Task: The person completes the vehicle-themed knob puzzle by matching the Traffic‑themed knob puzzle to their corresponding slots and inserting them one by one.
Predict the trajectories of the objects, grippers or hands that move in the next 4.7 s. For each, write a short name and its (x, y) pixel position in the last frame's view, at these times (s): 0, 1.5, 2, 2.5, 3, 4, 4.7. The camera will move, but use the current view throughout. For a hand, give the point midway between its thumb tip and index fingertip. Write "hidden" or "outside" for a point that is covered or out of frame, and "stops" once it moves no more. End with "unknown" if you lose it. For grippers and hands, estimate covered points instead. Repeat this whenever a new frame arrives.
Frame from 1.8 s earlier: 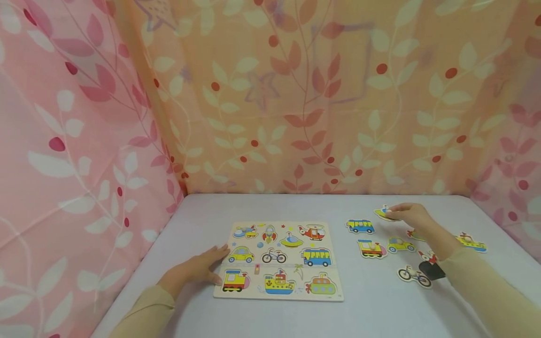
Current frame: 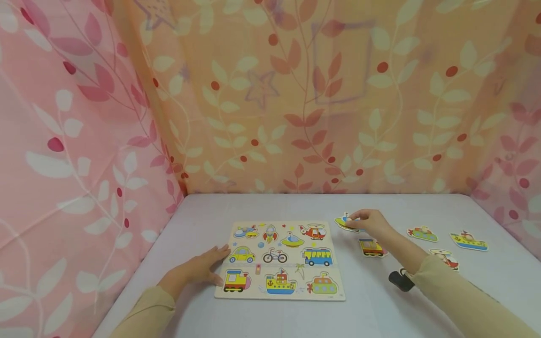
yellow and blue UFO puzzle piece: (347, 222) (311, 237) (301, 242) (294, 241) stops
right hand: (347, 223) (311, 238) (301, 240) (295, 241) (291, 242) (291, 243) (317, 232)

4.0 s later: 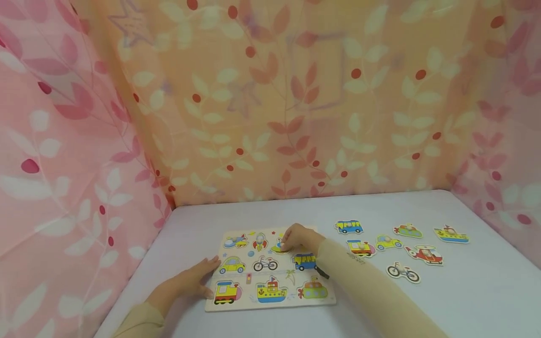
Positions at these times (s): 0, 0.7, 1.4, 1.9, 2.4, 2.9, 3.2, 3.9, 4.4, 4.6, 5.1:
red helicopter puzzle piece: (425, 254) (425, 254) (425, 254) (425, 254) (425, 254) (425, 254) (422, 254) (423, 254) (423, 255) (426, 254) (411, 252)
right hand: (281, 249) (306, 236) (355, 229) (384, 235) (411, 242) (424, 253) (425, 254) (423, 255) (425, 254) (427, 253) (412, 248)

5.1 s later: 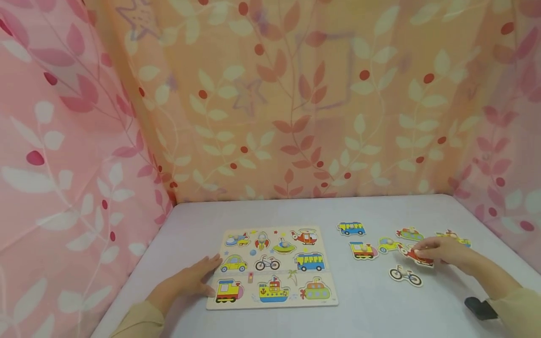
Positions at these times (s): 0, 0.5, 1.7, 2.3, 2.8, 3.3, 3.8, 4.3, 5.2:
red helicopter puzzle piece: (417, 255) (390, 247) (342, 234) (326, 234) (321, 235) (312, 237) (306, 237) stops
right hand: (415, 251) (389, 245) (341, 234) (322, 232) (318, 232) (311, 233) (305, 235) stops

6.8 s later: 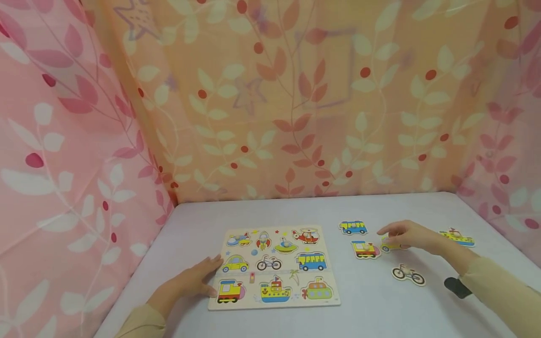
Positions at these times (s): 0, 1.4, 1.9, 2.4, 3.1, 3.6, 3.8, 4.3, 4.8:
yellow car puzzle piece: (391, 244) (393, 245) hidden hidden (376, 240) (351, 242) (340, 244) (321, 244) (300, 250)
right hand: (382, 241) (392, 245) unknown

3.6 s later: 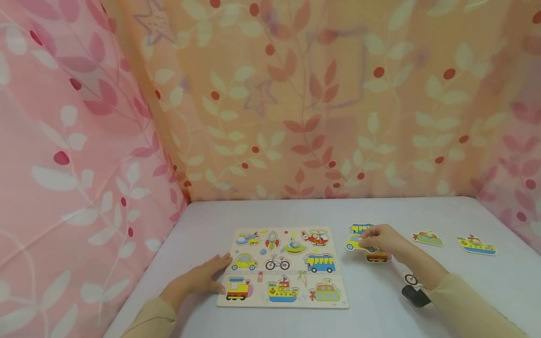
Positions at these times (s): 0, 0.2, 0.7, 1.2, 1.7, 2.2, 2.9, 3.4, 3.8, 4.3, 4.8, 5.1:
yellow car puzzle piece: (359, 244) (348, 246) (330, 245) (307, 250) (293, 253) (278, 257) (257, 259) (245, 262) stops
right hand: (359, 242) (348, 244) (329, 246) (308, 250) (293, 253) (277, 258) (255, 259) (245, 263) (244, 261) (244, 262) (247, 258) (248, 256)

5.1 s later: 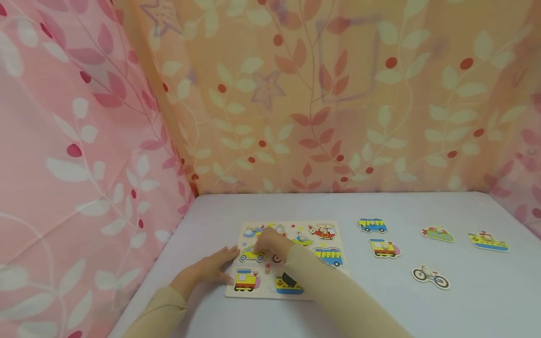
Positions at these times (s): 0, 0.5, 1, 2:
right hand: (255, 249) (253, 252) (251, 252) (272, 241)

